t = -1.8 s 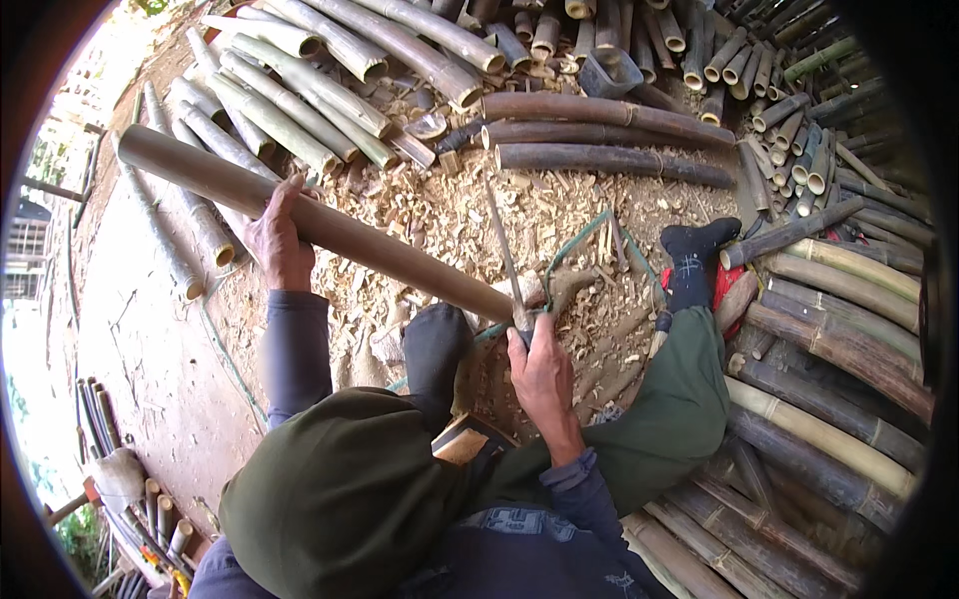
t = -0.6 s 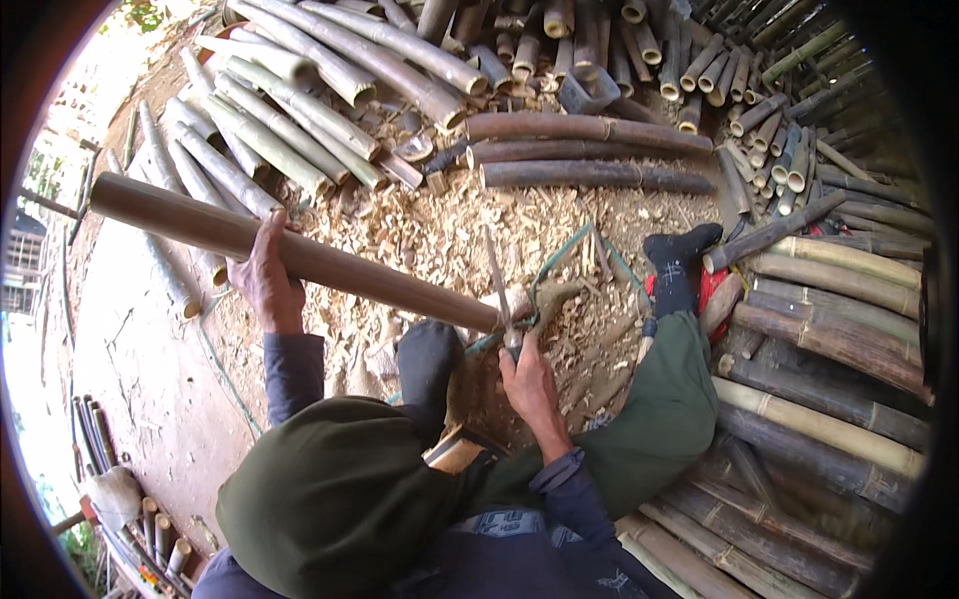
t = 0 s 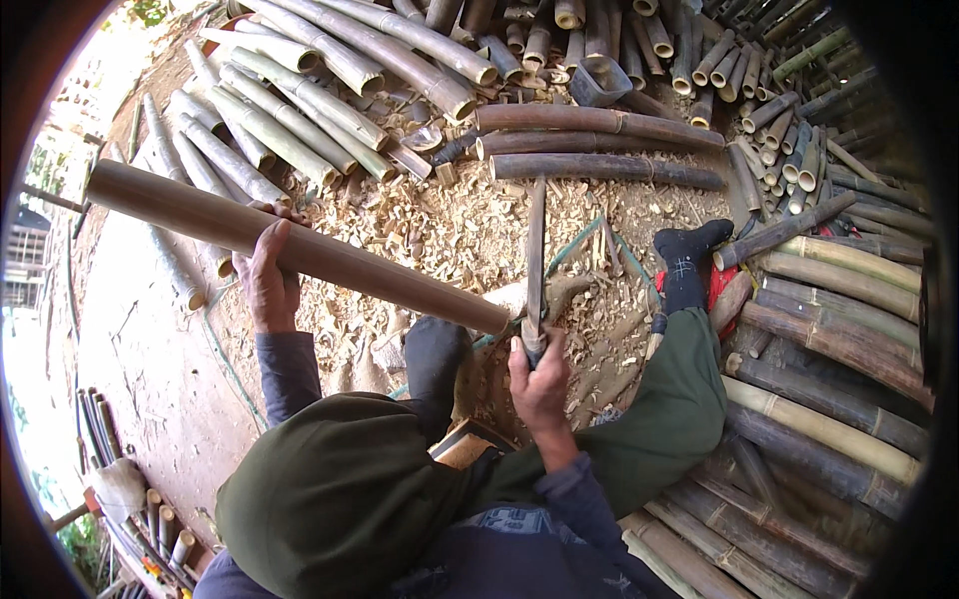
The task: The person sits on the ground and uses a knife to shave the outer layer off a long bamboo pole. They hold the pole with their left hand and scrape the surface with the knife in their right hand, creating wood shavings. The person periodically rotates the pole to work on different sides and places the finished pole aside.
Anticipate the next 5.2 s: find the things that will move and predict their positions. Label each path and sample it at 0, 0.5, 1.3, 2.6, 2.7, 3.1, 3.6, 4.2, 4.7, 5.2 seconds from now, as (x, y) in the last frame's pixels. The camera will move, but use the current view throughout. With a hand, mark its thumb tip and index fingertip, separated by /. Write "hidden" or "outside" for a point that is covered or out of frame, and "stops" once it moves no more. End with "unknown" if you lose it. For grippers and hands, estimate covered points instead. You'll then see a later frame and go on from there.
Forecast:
long-bladed knife: (535, 282) (506, 297) (522, 287) (509, 293) (511, 287) (515, 299) (507, 287) (552, 298) (510, 302) (530, 298)
light brown bamboo pole: (307, 252) (304, 249) (304, 253) (300, 254) (302, 247) (302, 260) (295, 270) (300, 268) (296, 270) (329, 244)
left hand: (281, 224)/(268, 206) (276, 215)/(264, 211) (270, 213)/(259, 213) (267, 231)/(253, 208) (263, 229)/(250, 210) (267, 213)/(255, 217) (255, 242)/(237, 222) (258, 222)/(242, 227) (263, 241)/(243, 219) (350, 253)/(311, 228)
right hand: (510, 340)/(528, 333) (507, 344)/(526, 340) (509, 341)/(529, 328) (512, 345)/(528, 343) (511, 341)/(531, 337) (521, 349)/(538, 344) (510, 345)/(528, 339) (513, 349)/(532, 338) (512, 357)/(528, 354) (520, 349)/(540, 337)

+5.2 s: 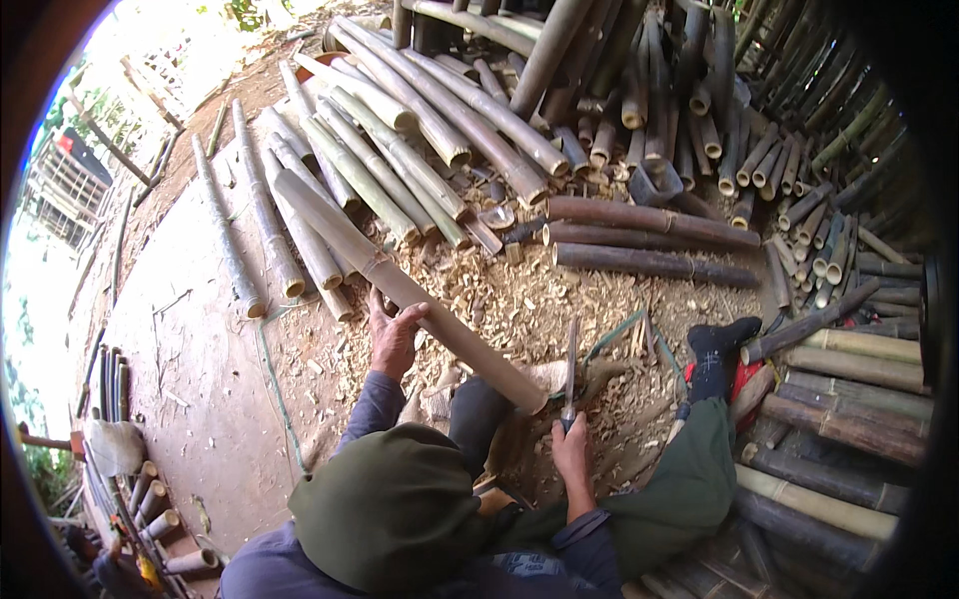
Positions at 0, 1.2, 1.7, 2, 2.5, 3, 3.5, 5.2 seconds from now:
long-bladed knife: (571, 377) (576, 376) (564, 359) (553, 373) (554, 360) (559, 343) (574, 355) (558, 375)
left hand: (424, 307)/(389, 277) (382, 223)/(380, 228) (386, 252)/(370, 248) (397, 254)/(385, 244) (368, 259)/(362, 250) (380, 266)/(365, 254) (376, 261)/(362, 259) (382, 258)/(366, 247)

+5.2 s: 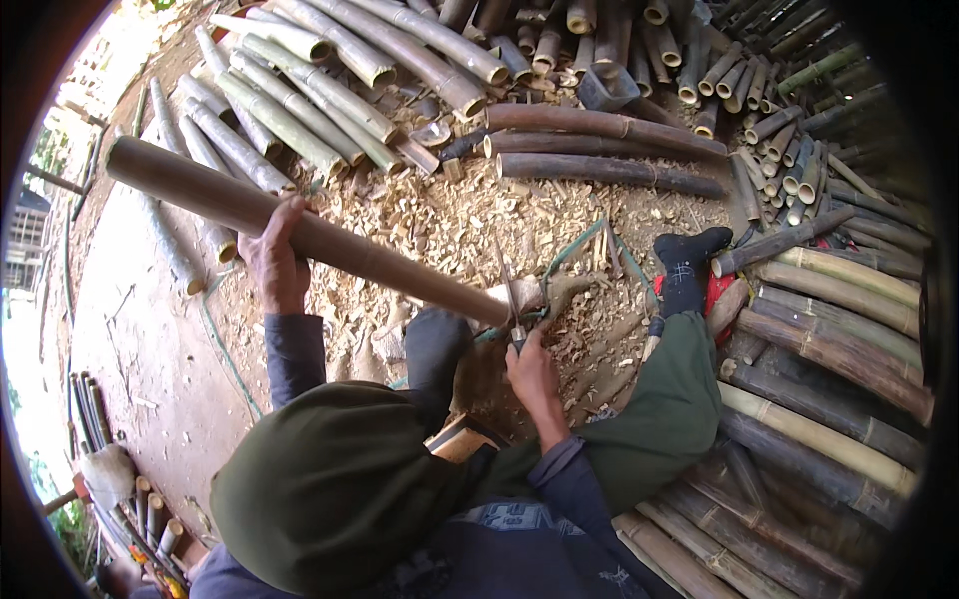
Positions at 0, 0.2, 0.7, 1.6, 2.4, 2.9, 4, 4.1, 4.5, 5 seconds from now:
long-bladed knife: (509, 297) (530, 256) (531, 265) (539, 281) (531, 267) (512, 319) (520, 309) (506, 303) stops
light brown bamboo pole: (315, 237) (309, 248) (303, 254) (317, 249) (319, 261) (182, 268) (244, 107) (212, 117) (197, 144) (255, 128)
left hand: (291, 203)/(275, 195) (284, 216)/(266, 205) (280, 211)/(263, 207) (275, 217)/(258, 209) (265, 265)/(254, 217) (294, 284)/(283, 213) (311, 131)/(283, 140) (287, 130)/(260, 137) (244, 138)/(215, 145) (368, 214)/(363, 202)
right hand: (508, 337)/(527, 329) (512, 331)/(532, 321) (511, 333)/(528, 325) (507, 333)/(525, 329) (507, 337)/(526, 331) (509, 347)/(529, 335) (511, 354)/(519, 353) (506, 354)/(514, 353) stops

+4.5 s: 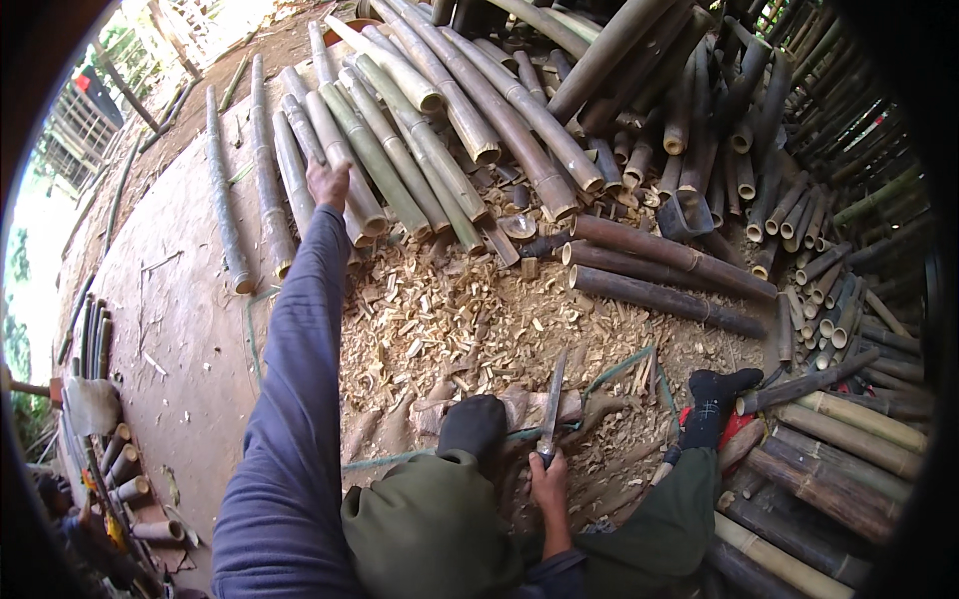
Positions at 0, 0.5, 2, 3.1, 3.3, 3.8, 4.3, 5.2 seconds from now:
long-bladed knife: (551, 410) (552, 406) (596, 422) (575, 397) (569, 398) (571, 389) (591, 404) (563, 414)
light brown bamboo pole: (339, 159) (412, 187) stops
dark purple-brown bamboo pole: (670, 299) (670, 299) (518, 273) (439, 305) (437, 305) (437, 307) (425, 310) (432, 312)
left hand: (368, 160)/(336, 152) (463, 286)/(461, 273) (471, 169)/(484, 173) (419, 244)/(398, 235) (417, 245)/(403, 239) (419, 255)/(407, 246) (411, 254)/(391, 245) (414, 274)/(397, 244)
right hand: (538, 455)/(545, 459) (535, 450)/(543, 454) (569, 433)/(567, 436) (549, 452)/(568, 444) stops

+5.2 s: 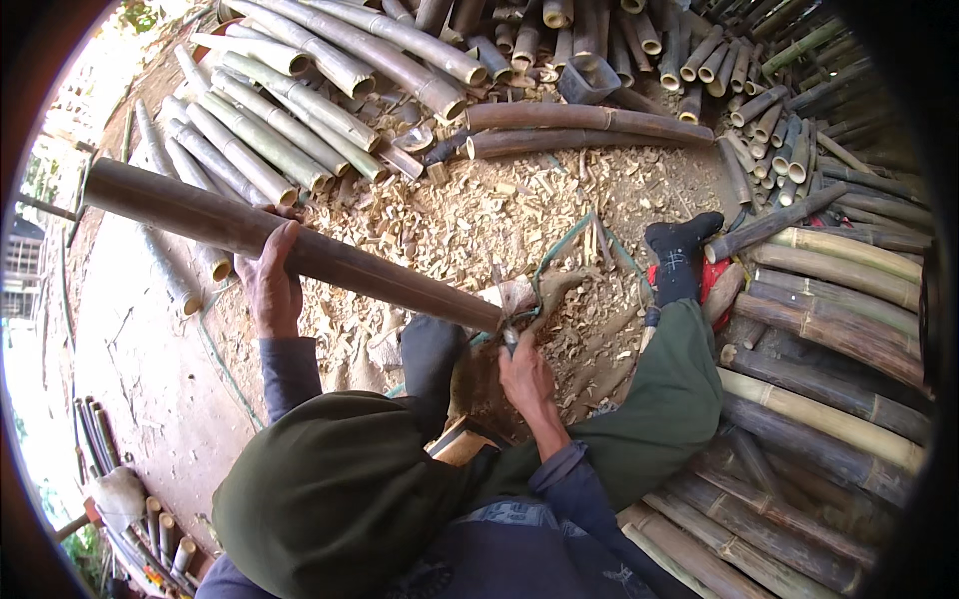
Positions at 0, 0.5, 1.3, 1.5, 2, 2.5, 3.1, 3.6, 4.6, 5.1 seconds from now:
long-bladed knife: (503, 304) (504, 289) (496, 327) (473, 267) (481, 283) (535, 256) (493, 312) (514, 263) (496, 297) (505, 295)
dark purple-brown bamboo pole: (303, 252) (302, 253) (319, 256) (304, 242) (432, 284) (478, 293) (304, 244) (311, 257) (304, 249) (301, 254)
left hand: (287, 229)/(267, 211) (283, 215)/(266, 210) (255, 214)/(262, 197) (254, 200)/(263, 184) (410, 161)/(413, 147) (488, 129)/(491, 110) (263, 206)/(264, 187) (272, 208)/(269, 212) (277, 223)/(267, 205) (280, 215)/(271, 217)
right hand: (504, 343)/(522, 335) (510, 339)/(526, 337) (489, 342)/(507, 337) (480, 331)/(499, 324) (465, 320)/(482, 302) (484, 314)/(495, 299) (481, 346)/(494, 339) (511, 339)/(527, 322) (499, 342)/(516, 338) (505, 337)/(523, 332)

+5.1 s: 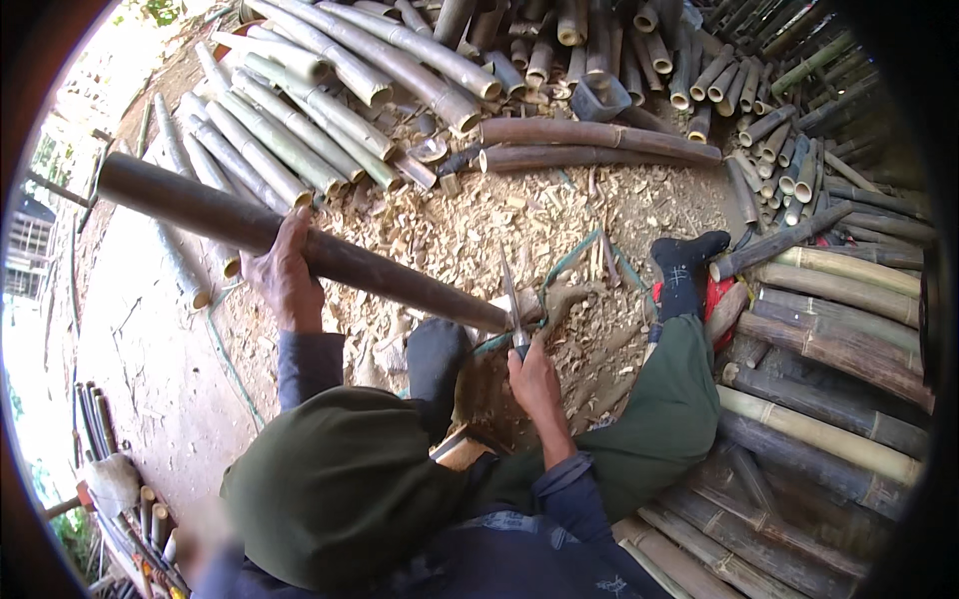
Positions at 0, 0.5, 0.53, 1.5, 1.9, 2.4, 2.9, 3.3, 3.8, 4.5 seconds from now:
long-bladed knife: (511, 299) (507, 283) (513, 270) (524, 266) (531, 263) (533, 261) (528, 298) (530, 288) (527, 290) (508, 287)
dark purple-brown bamboo pole: (312, 250) (301, 246) (301, 245) (303, 256) (298, 264) (299, 262) (322, 234) (340, 213) (234, 136) (337, 240)
left hand: (293, 211)/(283, 212) (296, 219)/(275, 204) (293, 221)/(273, 206) (288, 224)/(273, 208) (269, 226)/(258, 214) (273, 241)/(260, 210) (344, 254)/(293, 222) (326, 202)/(280, 187) (243, 152)/(239, 132) (326, 203)/(319, 203)

